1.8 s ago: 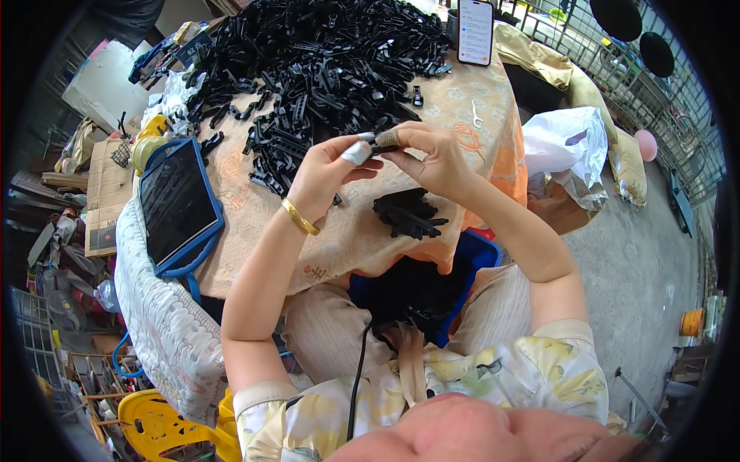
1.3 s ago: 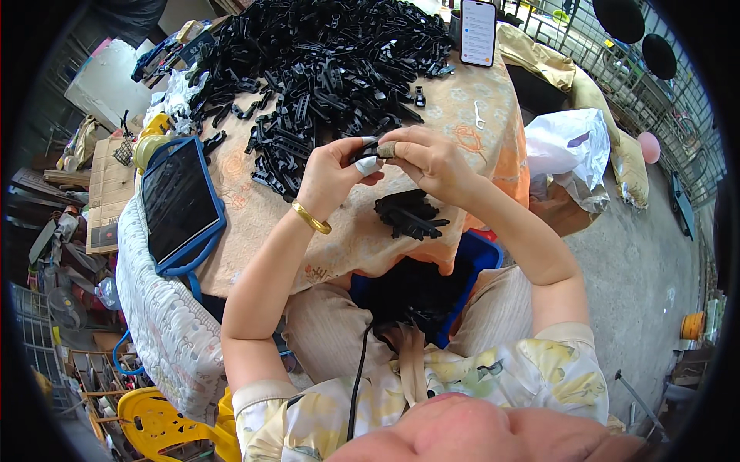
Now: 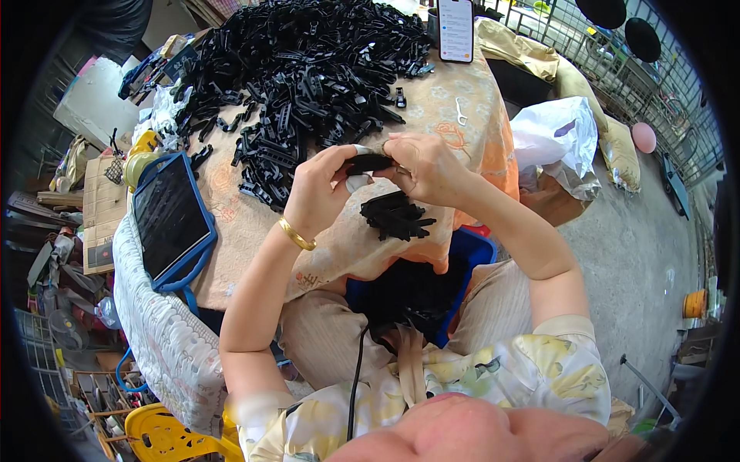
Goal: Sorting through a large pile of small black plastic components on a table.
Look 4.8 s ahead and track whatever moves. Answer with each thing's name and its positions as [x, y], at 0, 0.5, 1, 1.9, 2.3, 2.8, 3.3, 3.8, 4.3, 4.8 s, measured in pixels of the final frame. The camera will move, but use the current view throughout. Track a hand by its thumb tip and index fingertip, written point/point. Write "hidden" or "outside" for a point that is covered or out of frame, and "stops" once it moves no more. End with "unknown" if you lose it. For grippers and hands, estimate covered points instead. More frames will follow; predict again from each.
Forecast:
black plastic clip: [368, 164] [381, 181] [380, 194] [380, 194] [380, 194] [380, 194] [380, 194] [380, 194] [380, 194] hidden
black plastic clip: hidden hidden [310, 170] [336, 154] [347, 161] [348, 153] [357, 163] [361, 166] [375, 168] [390, 189]
left hand: [354, 174]/[358, 155] [377, 189]/[374, 174] [307, 170]/[299, 157] [324, 142]/[343, 150] [336, 146]/[358, 150] [352, 167]/[351, 147] [355, 177]/[351, 155] [357, 176]/[355, 155] [370, 184]/[368, 164] [343, 150]/[346, 137]
right hand: [384, 179]/[391, 158] [381, 125]/[381, 113] [376, 145]/[372, 133] [361, 167]/[356, 151] [365, 165]/[361, 151] [364, 169]/[355, 135] [372, 179]/[374, 156] [377, 178]/[387, 157] [390, 139]/[386, 123] [386, 120]/[394, 113]

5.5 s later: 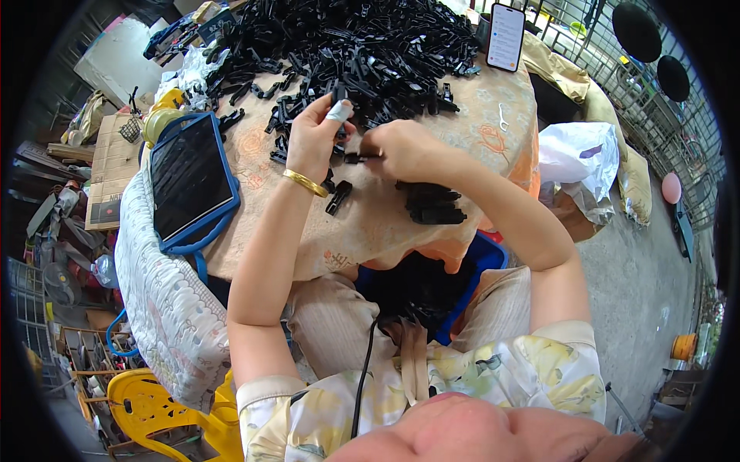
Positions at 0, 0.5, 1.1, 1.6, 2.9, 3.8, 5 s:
black plastic clip: [340, 106] [391, 132] [399, 143] [407, 146] [410, 166] stops
left hand: [349, 104]/[350, 100] [394, 134]/[395, 136] [393, 155]/[395, 132] [405, 157]/[405, 134] [359, 155]/[376, 122] [368, 140]/[373, 117] [371, 130]/[381, 118]
right hand: [374, 168]/[372, 152] [409, 140]/[406, 134] [412, 163]/[410, 136] [424, 157]/[424, 139] [516, 59]/[520, 70] [433, 108]/[443, 92] [402, 148]/[395, 130]

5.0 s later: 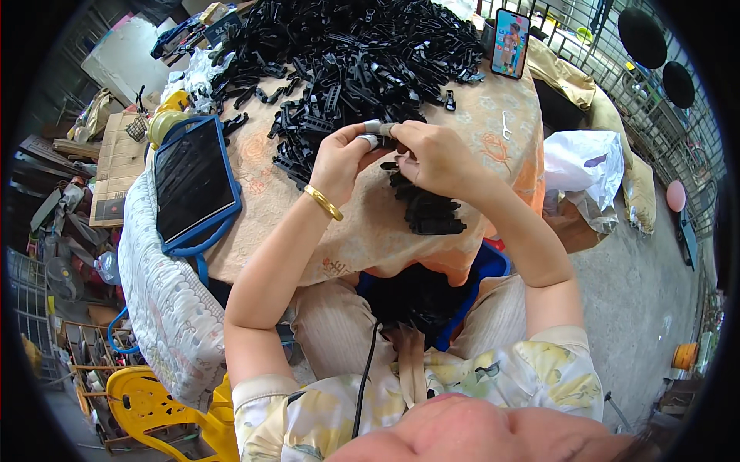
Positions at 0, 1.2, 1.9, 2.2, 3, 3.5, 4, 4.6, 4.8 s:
black plastic clip: [383, 141] [400, 139] [391, 139] [400, 171] [414, 174] hidden hidden hidden hidden
black plastic clip: hidden hidden hidden hidden hidden [360, 121] [389, 143] [399, 154] [404, 157]
left hand: [371, 138]/[381, 126] [388, 152]/[387, 126] [385, 151]/[386, 133] [399, 211]/[404, 192] [308, 136]/[320, 110] [344, 122]/[344, 103] [390, 145]/[395, 135] [395, 164]/[398, 144] [395, 166]/[400, 146]
right hand: [401, 156]/[395, 138] [410, 158]/[410, 133] [421, 155]/[414, 136] [415, 173]/[419, 165] [422, 171]/[423, 159] [421, 161]/[412, 140] [413, 156]/[407, 144] [411, 175]/[412, 148] [419, 173]/[416, 150]

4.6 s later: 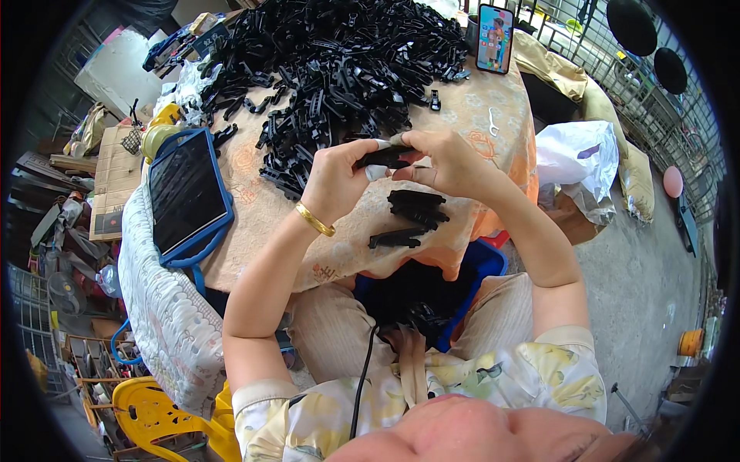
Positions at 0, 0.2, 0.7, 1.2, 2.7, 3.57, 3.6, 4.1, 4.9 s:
black plastic clip: [384, 157] [389, 160] [391, 156] [405, 196] [405, 196] [405, 196] [405, 196] hidden hidden
black plastic clip: hidden hidden hidden [353, 144] [373, 150] [392, 158] [392, 158] [416, 193] [415, 187]
left hand: [382, 167]/[384, 146] [381, 168]/[385, 149] [384, 170]/[386, 145] [359, 148]/[350, 139] [380, 161]/[375, 135] [387, 169]/[388, 143] [388, 170]/[389, 145] [407, 196]/[407, 180] [363, 172]/[356, 159]
right hand: [397, 177]/[398, 150] [406, 175]/[402, 152] [407, 172]/[414, 155] [396, 136]/[395, 121] [397, 166]/[404, 153] [403, 171]/[406, 157] [404, 171]/[406, 158] [411, 130]/[413, 118] [417, 146]/[412, 139]

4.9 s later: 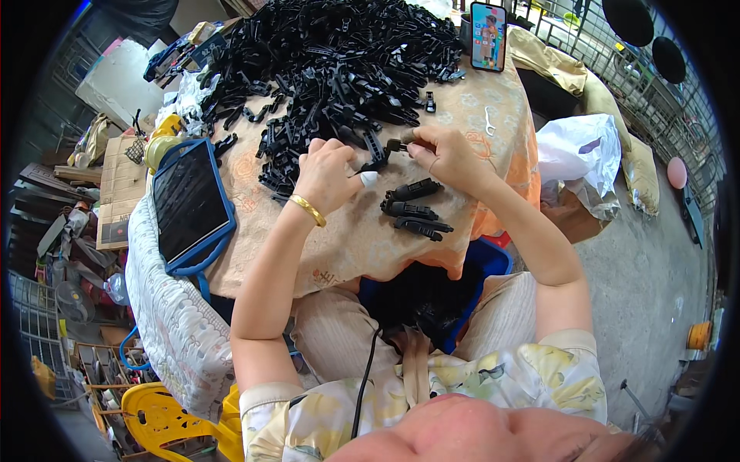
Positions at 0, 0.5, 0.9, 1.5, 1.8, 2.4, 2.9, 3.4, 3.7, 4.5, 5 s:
black plastic clip: [370, 165] [339, 135] [374, 147] [380, 151] [387, 158] [400, 179] [401, 187] [403, 194] stops
black plastic clip: hidden hidden hidden hidden hidden hidden [353, 149] [372, 145] [374, 150] [389, 162] [380, 166]
small black plastic buckle piece: [395, 146] [389, 130] hidden hidden hidden hidden hidden hidden hidden hidden hidden
small black plastic buckle piece: hidden [350, 188] [350, 188] [350, 188] [350, 188] [350, 188] [343, 186] [383, 154] hidden hidden hidden
left hand: [361, 176]/[354, 164] [343, 134]/[334, 121] [363, 138]/[374, 135] [384, 163]/[378, 133] [386, 170]/[383, 146] [367, 155]/[369, 134] [335, 162]/[351, 141] [360, 158]/[368, 132] [384, 161]/[376, 133] [380, 172]/[379, 148] [384, 178]/[379, 165]
right hand: [414, 148]/[409, 141] [406, 138]/[397, 132] [396, 156]/[401, 149] [393, 165]/[399, 128] [399, 181]/[407, 158] [412, 192]/[417, 175] [353, 196]/[357, 181] [398, 157]/[401, 155] [400, 157]/[405, 152] [403, 176]/[406, 157] [403, 168]/[407, 160]

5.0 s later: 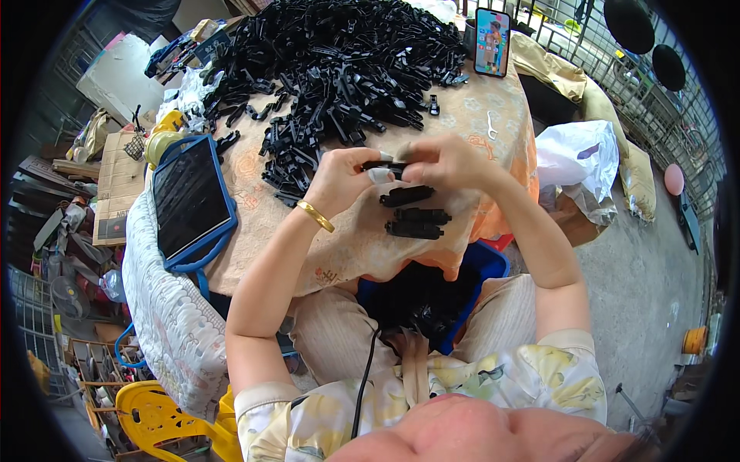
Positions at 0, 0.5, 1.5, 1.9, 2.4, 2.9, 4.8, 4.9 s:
black plastic clip: [384, 167] [401, 199] [401, 199] [401, 199] [401, 199] [401, 199] hidden hidden
black plastic clip: hidden hidden [349, 138] [376, 154] [376, 155] [397, 164] [386, 199] [386, 199]
left hand: [388, 179]/[383, 166] [349, 158]/[367, 140] [346, 131]/[347, 116] [367, 140]/[382, 136] [387, 166]/[385, 141] [375, 176]/[390, 152] [355, 169]/[358, 155] [359, 155]/[359, 143]
right hand: [407, 169]/[411, 162] [416, 131]/[422, 123] [398, 136]/[398, 130] [398, 146]/[396, 143] [394, 164]/[405, 143] [408, 182]/[413, 163] [396, 165]/[399, 153] [397, 160]/[398, 148]

